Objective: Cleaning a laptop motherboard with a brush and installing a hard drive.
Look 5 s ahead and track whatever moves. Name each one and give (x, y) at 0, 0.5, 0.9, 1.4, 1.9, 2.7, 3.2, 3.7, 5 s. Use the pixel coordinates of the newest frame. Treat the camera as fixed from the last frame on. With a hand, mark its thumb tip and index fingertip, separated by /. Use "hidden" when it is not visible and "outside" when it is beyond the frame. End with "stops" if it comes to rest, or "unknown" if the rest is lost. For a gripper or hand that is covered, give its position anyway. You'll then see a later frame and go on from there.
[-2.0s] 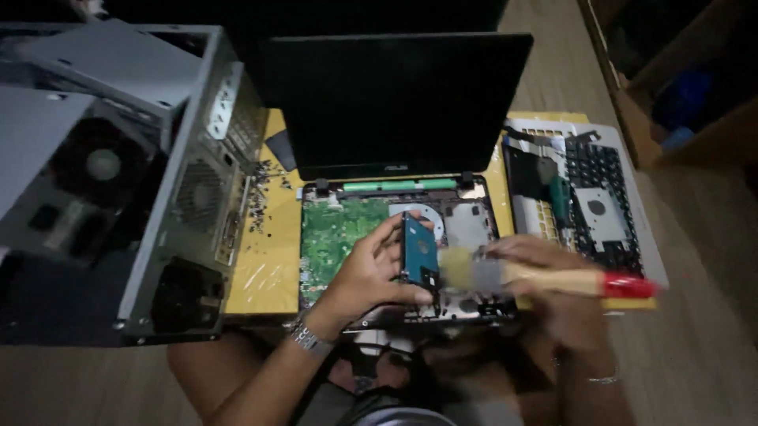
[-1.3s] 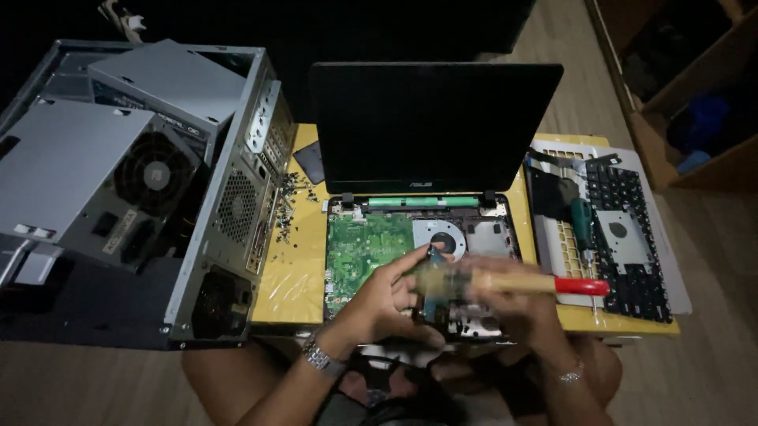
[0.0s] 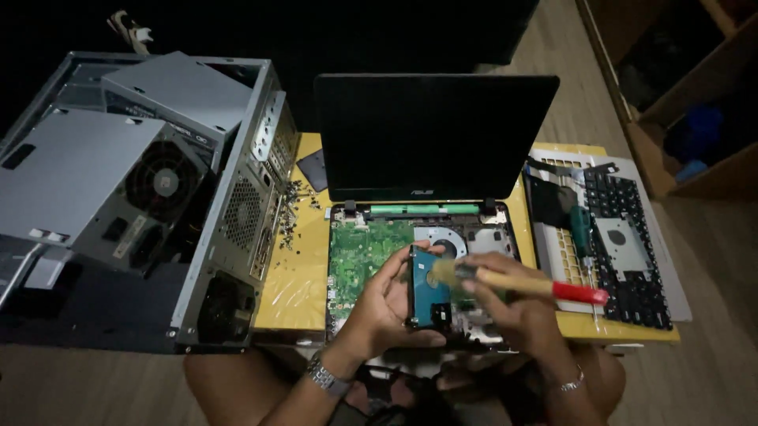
teal and silver laptop hard drive: (431, 290) (446, 306) (445, 297) (455, 303) (438, 303) (437, 304) (434, 299) (438, 299) (444, 296)
wooden paintbrush with red tip: (515, 283) (518, 287) (525, 311) (529, 321) (530, 307) (531, 281) (529, 288) (534, 294) (523, 329)
left hand: (436, 340)/(428, 239) (445, 359)/(441, 256) (444, 360)/(449, 264) (455, 374)/(465, 269) (446, 368)/(437, 255) (452, 362)/(440, 253) (434, 317)/(439, 262) (440, 313)/(442, 264) (427, 300)/(444, 274)
right hand: (469, 299)/(460, 280) (473, 299)/(466, 284) (490, 323)/(477, 316) (491, 340)/(488, 330) (488, 328)/(483, 307) (476, 301)/(475, 287) (473, 283)/(474, 271) (472, 277)/(478, 274) (489, 318)/(474, 302)

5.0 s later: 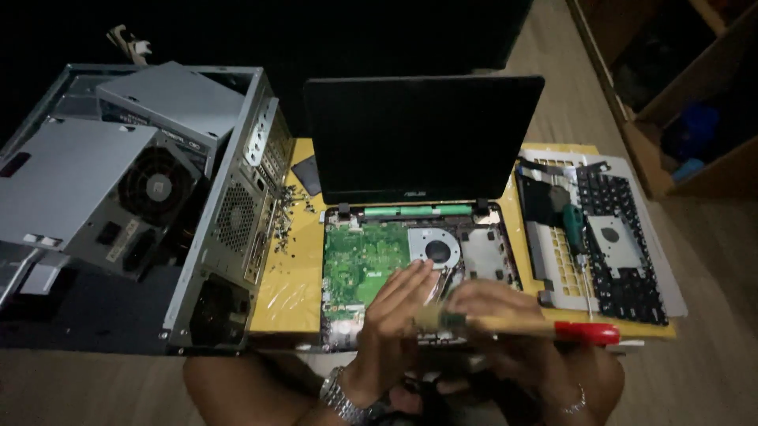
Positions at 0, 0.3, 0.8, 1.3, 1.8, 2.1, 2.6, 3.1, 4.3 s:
teal and silver laptop hard drive: (438, 296) (438, 301) (442, 309) (434, 309) (422, 287) (413, 294) (412, 288) (437, 305) (422, 299)
wooden paintbrush with red tip: (516, 325) (516, 297) (513, 289) (515, 293) (506, 282) (512, 285) (523, 268) (515, 281) (516, 292)
left hand: (422, 301)/(437, 274) (443, 325)/(451, 300) (445, 343)/(435, 263) (454, 347)/(444, 271) (435, 326)/(407, 249) (436, 329)/(405, 256) (425, 325)/(395, 253) (444, 346)/(424, 263) (449, 332)/(412, 266)
right hand: (482, 317)/(467, 301) (470, 299)/(462, 280) (467, 304)/(455, 295) (459, 304)/(456, 289) (461, 312)/(457, 298) (470, 296)/(466, 282) (476, 300)/(470, 285) (470, 306)/(463, 288) (498, 305)/(477, 283)

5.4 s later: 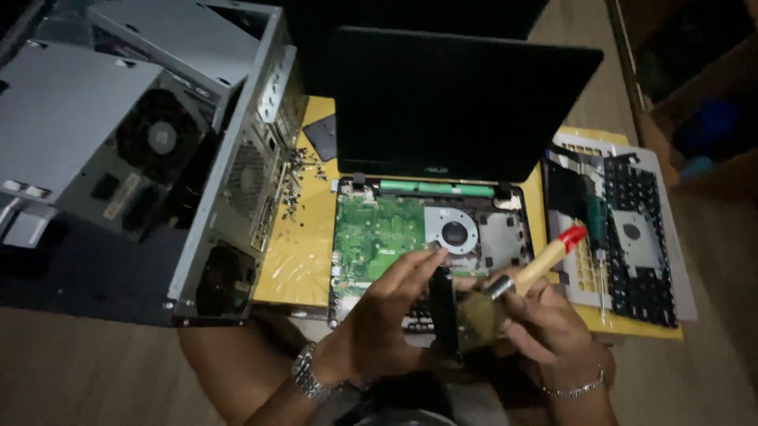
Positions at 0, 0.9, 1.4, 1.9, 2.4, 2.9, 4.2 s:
teal and silver laptop hard drive: (444, 310) (427, 269) (431, 261) (443, 267) (448, 280) (455, 294) (444, 286)
wooden paintbrush with red tip: (523, 280) (519, 288) (542, 294) (550, 300) (545, 302) (541, 285) (543, 309)
left hand: (462, 359)/(448, 248) (423, 316)/(426, 228) (432, 306)/(428, 217) (438, 319)/(444, 219) (448, 344)/(444, 231) (440, 351)/(464, 250) (436, 303)/(442, 233)
right hand: (512, 298)/(492, 284) (461, 299)/(462, 274) (503, 293)/(482, 282) (496, 298)/(491, 285) (496, 300)/(490, 277) (481, 289)/(477, 280) (500, 310)/(483, 300)

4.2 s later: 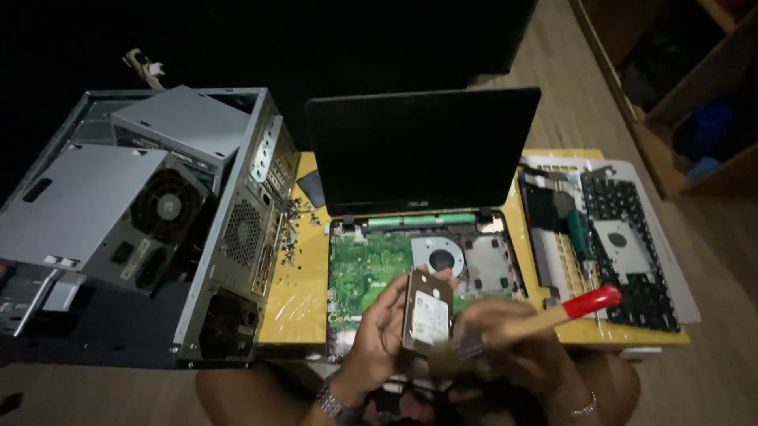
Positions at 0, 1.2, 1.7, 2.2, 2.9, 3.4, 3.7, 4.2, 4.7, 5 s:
teal and silver laptop hard drive: (428, 315) (432, 314) (439, 313) (423, 283) (417, 295) (421, 307) (429, 311) (434, 316) (441, 320) (439, 329)
wooden paintbrush with red tip: (523, 328) (524, 297) (527, 275) (513, 280) (533, 293) (535, 303) (524, 314) (503, 295) (493, 286) (484, 325)
left hand: (419, 331)/(423, 265) (437, 336)/(426, 267) (422, 340)/(441, 286) (440, 320)/(418, 240) (436, 333)/(436, 269) (442, 337)/(436, 274) (448, 352)/(453, 288) (454, 363)/(459, 310) (457, 363)/(468, 304) (461, 353)/(472, 320)
right hand: (482, 333)/(469, 325) (469, 324)/(471, 313) (471, 280)/(473, 279) (465, 287)/(462, 265) (479, 306)/(470, 287) (478, 317)/(469, 300) (488, 326)/(475, 330) (474, 329)/(463, 318) (455, 321)/(447, 308) (450, 336)/(444, 325)

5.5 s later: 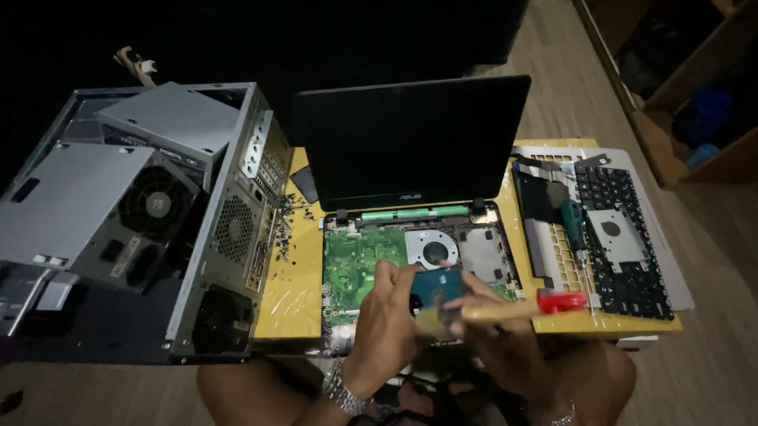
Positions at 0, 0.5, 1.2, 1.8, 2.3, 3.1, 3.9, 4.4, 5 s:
teal and silver laptop hard drive: (436, 291) (432, 297) (437, 305) (433, 302) (426, 302) (408, 299) (414, 308) (439, 309) (447, 307)
wooden paintbrush with red tip: (500, 312) (501, 286) (517, 300) (516, 307) (517, 299) (521, 312) (542, 252) (530, 263) (530, 263)
left hand: (428, 315)/(418, 268) (450, 332)/(432, 260) (429, 341)/(451, 280) (443, 343)/(444, 269) (433, 337)/(427, 260) (405, 322)/(403, 253) (421, 343)/(407, 270) (453, 347)/(430, 280) (436, 317)/(431, 292)
right hand: (464, 324)/(454, 311) (479, 297)/(472, 294) (464, 323)/(461, 305) (473, 320)/(461, 301) (475, 314)/(462, 305) (475, 317)/(469, 306) (550, 272)/(558, 256) (522, 296)/(517, 290) (512, 305)/(499, 302)

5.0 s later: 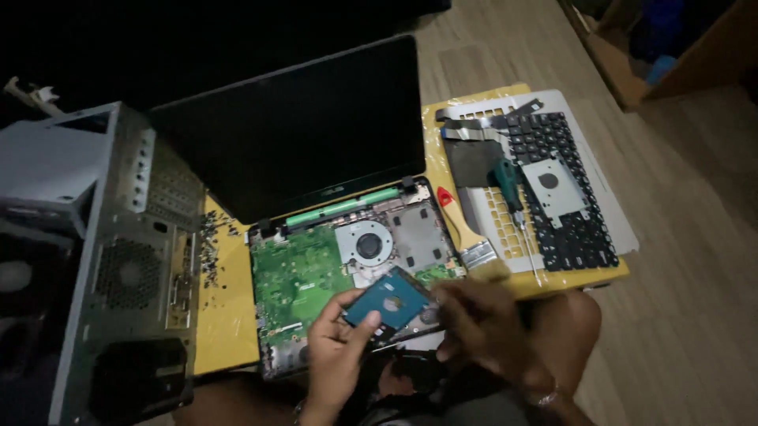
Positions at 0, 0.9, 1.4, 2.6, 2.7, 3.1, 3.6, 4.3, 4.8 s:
teal and silver laptop hard drive: (386, 306) (372, 299) (332, 295) (339, 304) (344, 301) (332, 302) (323, 306) (339, 310) (347, 316)
silver metal drive caddy: (554, 189) (579, 196) (407, 269) (379, 285) (379, 280) (361, 296) (352, 299) (348, 306) (355, 313)
left hand: (375, 320)/(368, 293) (365, 314)/(350, 310) (325, 317)/(322, 306) (325, 322)/(331, 300) (341, 324)/(332, 297) (305, 307)/(315, 284) (292, 313)/(305, 291) (318, 314)/(306, 287) (332, 327)/(304, 300)
right hand: (446, 294)/(436, 291) (609, 214)/(621, 210) (421, 303)/(431, 278) (385, 324)/(388, 292) (383, 327)/(390, 291) (397, 311)/(381, 292) (375, 334)/(372, 296) (373, 335)/(375, 302) (377, 336)/(381, 303)

